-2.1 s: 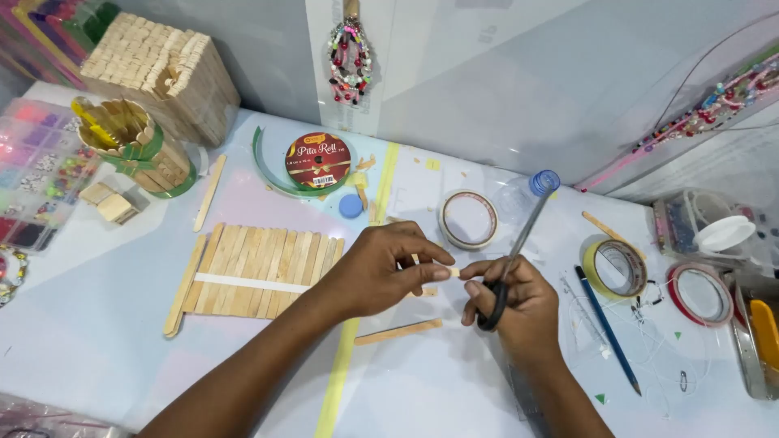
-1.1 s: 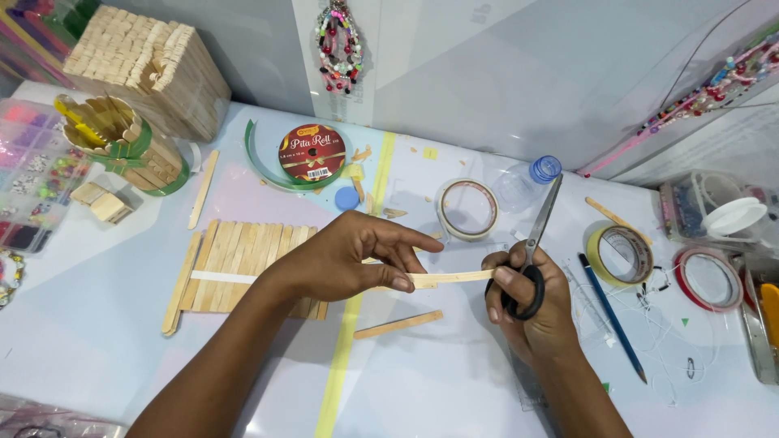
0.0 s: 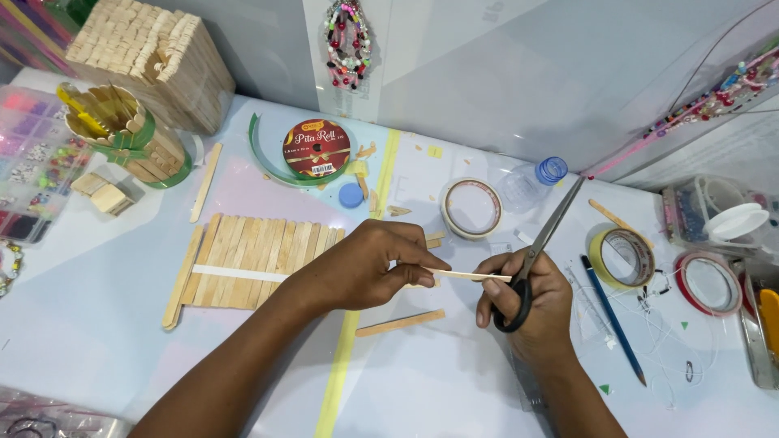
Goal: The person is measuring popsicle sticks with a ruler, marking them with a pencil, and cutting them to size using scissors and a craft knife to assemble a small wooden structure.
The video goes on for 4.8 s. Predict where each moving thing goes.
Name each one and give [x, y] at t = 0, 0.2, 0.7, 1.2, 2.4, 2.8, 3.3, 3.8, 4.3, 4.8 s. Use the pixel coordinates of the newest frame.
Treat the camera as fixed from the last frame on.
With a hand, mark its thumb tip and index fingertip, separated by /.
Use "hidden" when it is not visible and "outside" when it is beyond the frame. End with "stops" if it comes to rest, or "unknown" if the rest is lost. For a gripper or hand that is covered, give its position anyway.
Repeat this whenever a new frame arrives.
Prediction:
black-handled scissors: [529, 262] [528, 261] [536, 258] [541, 259] [527, 248] [522, 249] [518, 252] [519, 249] [507, 252] [492, 277]
pale popsicle stick: [469, 275] [470, 279] [457, 275] [458, 276] [271, 187] stops
popsicle stick: [206, 183] [206, 183] [206, 183] [206, 183] [209, 170] [230, 163] stops
popsicle stick: hidden hidden hidden hidden hidden hidden [186, 287] [163, 258] [253, 202] [430, 254]
left hand: [434, 277]/[451, 267] [435, 280]/[449, 272] [428, 274]/[447, 268] [419, 271]/[437, 266] [183, 213]/[195, 213] [207, 187]/[211, 178] [195, 246]/[184, 239] [170, 221]/[166, 227] [248, 167]/[234, 158] [420, 231]/[410, 231]
right hand: [487, 281]/[507, 274] [489, 284]/[507, 276] [497, 282]/[516, 277] [499, 286]/[518, 281] [483, 272]/[496, 267] [482, 271]/[492, 268] [476, 273]/[488, 268] [480, 268]/[488, 263] [474, 278]/[479, 262] [444, 304]/[461, 281]

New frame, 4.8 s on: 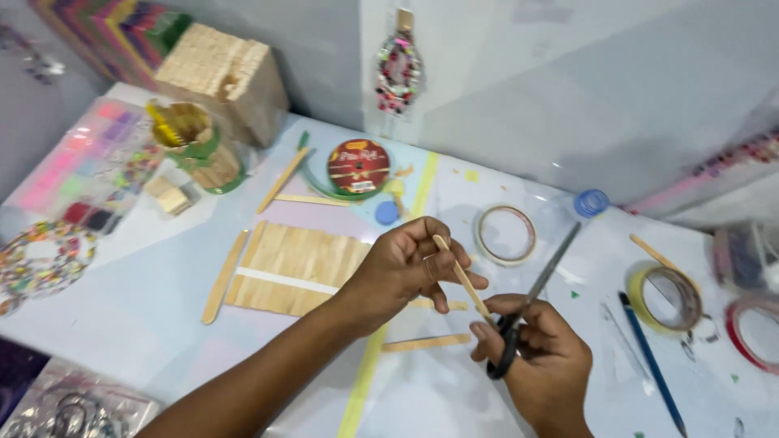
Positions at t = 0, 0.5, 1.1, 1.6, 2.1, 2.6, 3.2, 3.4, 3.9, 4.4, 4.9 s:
black-handled scissors: [525, 307] [577, 305] [585, 293] [566, 292] [567, 290] [543, 296] [544, 331] [566, 314] [548, 299] [545, 298] [533, 296]
popsicle stick: [463, 277] [495, 288] [494, 277] [239, 221] [228, 220] stops
popsicle stick: hidden hidden hidden hidden [236, 261] [340, 262] [461, 309] [442, 284] [243, 218] stops
popsicle stick: hidden hidden hidden hidden hidden hidden hidden hidden hidden [226, 244] [246, 228]
left hand: [456, 255]/[446, 253] [483, 293]/[457, 292] [469, 278]/[454, 274] [218, 233]/[186, 216] [230, 269]/[232, 273] [344, 264]/[350, 259] [447, 309]/[437, 294] [415, 300]/[406, 292] [238, 261]/[226, 248] [222, 250]/[223, 252] [241, 238]/[248, 223]
right hand: [474, 328]/[492, 307] [532, 300]/[551, 296] [531, 296]/[555, 287] [512, 291]/[536, 281] [511, 294]/[533, 282] [486, 314]/[506, 317] [492, 325]/[515, 323] [500, 321]/[529, 305] [491, 311]/[511, 292] [488, 311]/[509, 292] [479, 315]/[496, 300]

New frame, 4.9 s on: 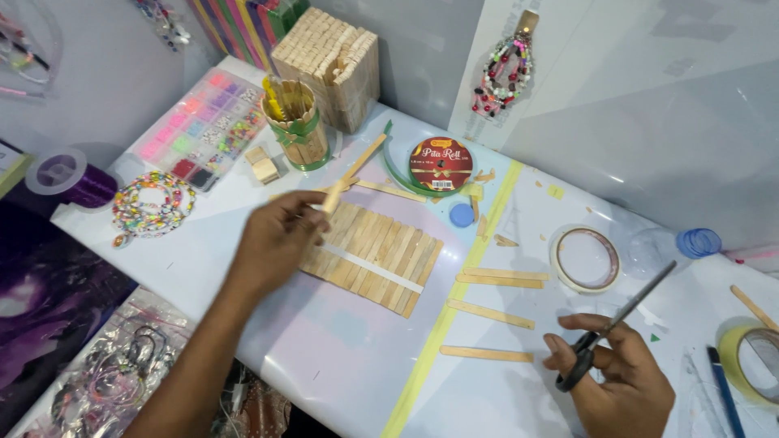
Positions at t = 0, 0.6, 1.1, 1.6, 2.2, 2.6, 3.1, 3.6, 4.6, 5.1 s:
black-handled scissors: [609, 328] [622, 387] [637, 369] [606, 364] [563, 406] [580, 407] [578, 408] [578, 408] [589, 350] [580, 344]
popsicle stick: [329, 207] [535, 343] [539, 332] [503, 275] [491, 315] [498, 331] [527, 370] [506, 396] stops
pale trimmed popsicle stick: [505, 274] [505, 274] [505, 274] [505, 274] [505, 274] [505, 274] [505, 274] [505, 274] [525, 262] [539, 290]
left hand: [320, 215]/[328, 203] [529, 335]/[532, 312] [518, 327]/[502, 313] [460, 270]/[458, 261] [474, 309]/[481, 309] [477, 326]/[482, 324] [497, 362]/[509, 365] [490, 367]/[495, 365] [525, 264]/[536, 261] [551, 298]/[561, 294]
right hand: [547, 336]/[568, 324] [558, 364]/[585, 360] [571, 351]/[600, 348] [583, 388]/[611, 348] outside outside/[594, 436] [609, 414]/[639, 408] [596, 417]/[611, 408] [586, 395]/[584, 359] [570, 380]/[567, 334]

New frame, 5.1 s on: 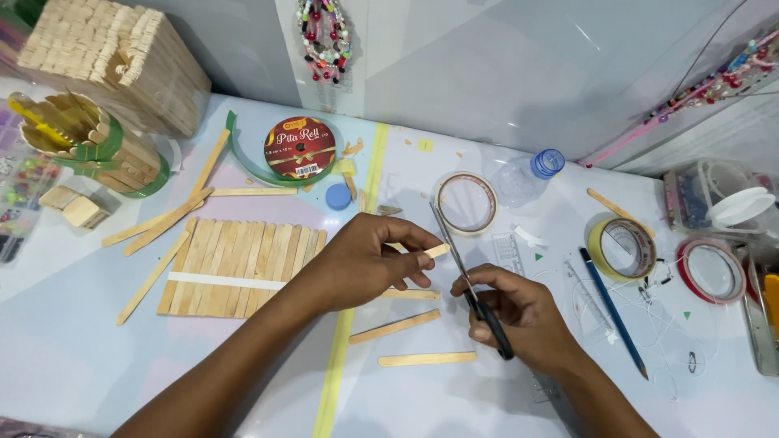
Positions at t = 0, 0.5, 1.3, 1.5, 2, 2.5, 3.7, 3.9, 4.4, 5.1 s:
black-handled scissors: [472, 292] [466, 289] [467, 285] [467, 285] [475, 280] [510, 259] [509, 262] stops
pale trimmed popsicle stick: [420, 255] [421, 261] [422, 259] [421, 259] [423, 259] [411, 240] [416, 245] [420, 243] [427, 285] [427, 285]
trimmed popsicle stick: [396, 257] [396, 257] [396, 257] [396, 257] [396, 257] [396, 257] [396, 257] [403, 253] [416, 244] [417, 241]
left hand: [431, 260]/[442, 252] [431, 267]/[443, 262] [435, 266]/[447, 260] [436, 266]/[448, 260] [439, 263]/[449, 252] [420, 242]/[439, 222] [391, 247]/[397, 238] [393, 248]/[399, 237] [403, 246]/[408, 238] [411, 242]/[430, 221]
right hand: [469, 330]/[461, 286] [462, 326]/[453, 288] [462, 322]/[452, 286] [464, 320]/[454, 282] [466, 318]/[463, 276] [485, 294]/[493, 271] [485, 291]/[493, 264] [485, 292]/[495, 265] [486, 292]/[494, 263] [480, 295]/[489, 267]

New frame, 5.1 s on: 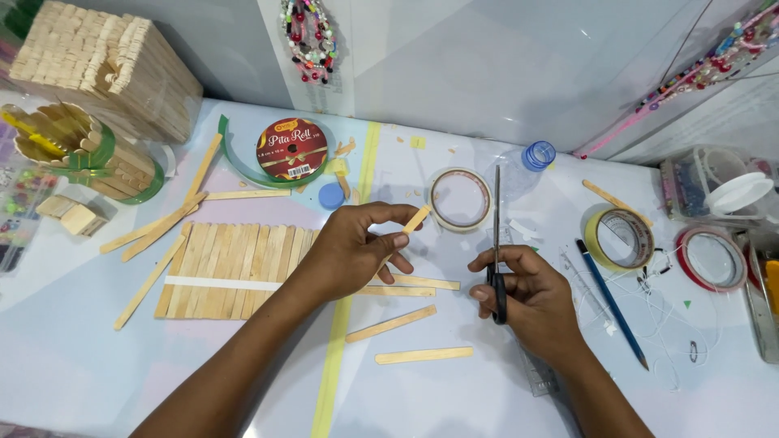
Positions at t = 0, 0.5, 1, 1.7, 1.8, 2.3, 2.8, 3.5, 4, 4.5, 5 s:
black-handled scissors: [497, 255] [482, 267] [470, 291] [467, 288] [466, 288] [465, 287] [465, 286] [479, 275] [523, 249] [523, 248] [557, 290]
popsicle stick: [424, 355] [424, 355] [424, 355] [424, 355] [424, 355] [424, 355] [424, 355] [424, 355] [424, 355] [424, 355] [418, 315]
pale trimmed popsicle stick: [417, 281] [417, 281] [417, 281] [417, 281] [417, 281] [417, 281] [417, 281] [417, 281] [425, 281] [421, 230] [408, 227]
trimmed popsicle stick: [400, 236] [405, 240] [416, 256] [423, 264] [422, 264] [422, 264] [423, 263] [413, 252] [379, 210] stops
pale trimmed popsicle stick: [394, 291] [394, 291] [394, 291] [394, 291] [394, 291] [394, 291] [394, 291] [394, 291] [413, 288] [403, 268] [392, 248]
darker trimmed popsicle stick: [391, 324] [391, 324] [391, 324] [391, 324] [391, 324] [391, 324] [391, 324] [391, 324] [404, 316] [402, 287] [400, 255]
left hand: [401, 239]/[420, 217] [409, 233]/[420, 228] [423, 251]/[437, 249] [428, 259]/[443, 259] [429, 258]/[445, 259] [423, 262]/[444, 259] [420, 261]/[444, 259] [422, 249]/[433, 244] [396, 332]/[423, 278] [425, 273]/[425, 255] [418, 311]/[415, 320]
right hand: [474, 290]/[482, 261] [465, 304]/[472, 273] [465, 325]/[452, 302] [458, 322]/[446, 294] [458, 322]/[445, 294] [457, 322]/[445, 293] [455, 323]/[446, 292] [469, 315]/[462, 275] [505, 284]/[513, 249] [510, 286]/[517, 255] [540, 320]/[576, 310]

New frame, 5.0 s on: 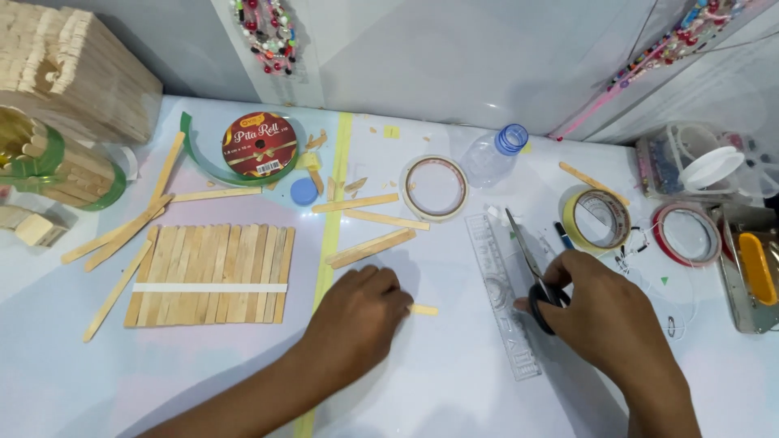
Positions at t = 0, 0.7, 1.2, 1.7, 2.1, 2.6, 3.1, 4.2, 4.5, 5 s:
popsicle stick: [399, 308] [388, 287] [403, 312] [406, 297] [407, 305] [398, 305] [395, 299] [406, 303] [403, 304] [414, 286]
darker trimmed popsicle stick: [372, 249] [372, 249] [372, 249] [375, 248] [408, 283] [390, 288] [386, 288] [402, 285] [414, 276] [414, 276]
left hand: [398, 304]/[395, 313] [390, 280]/[405, 273] [388, 280]/[398, 285] [355, 251]/[346, 266] [380, 283]/[390, 293] [351, 316]/[363, 284] [340, 311]/[353, 264] [367, 308]/[369, 314] [411, 309]/[401, 305] [419, 287]/[422, 286]
right hand: [520, 306]/[555, 294] [517, 305]/[534, 305] [434, 310]/[425, 292] [437, 298]/[427, 285] [429, 310]/[424, 298] [421, 299]/[409, 280] [420, 307]/[409, 279] [442, 280]/[444, 281] [483, 264]/[482, 251] [535, 317]/[540, 285]

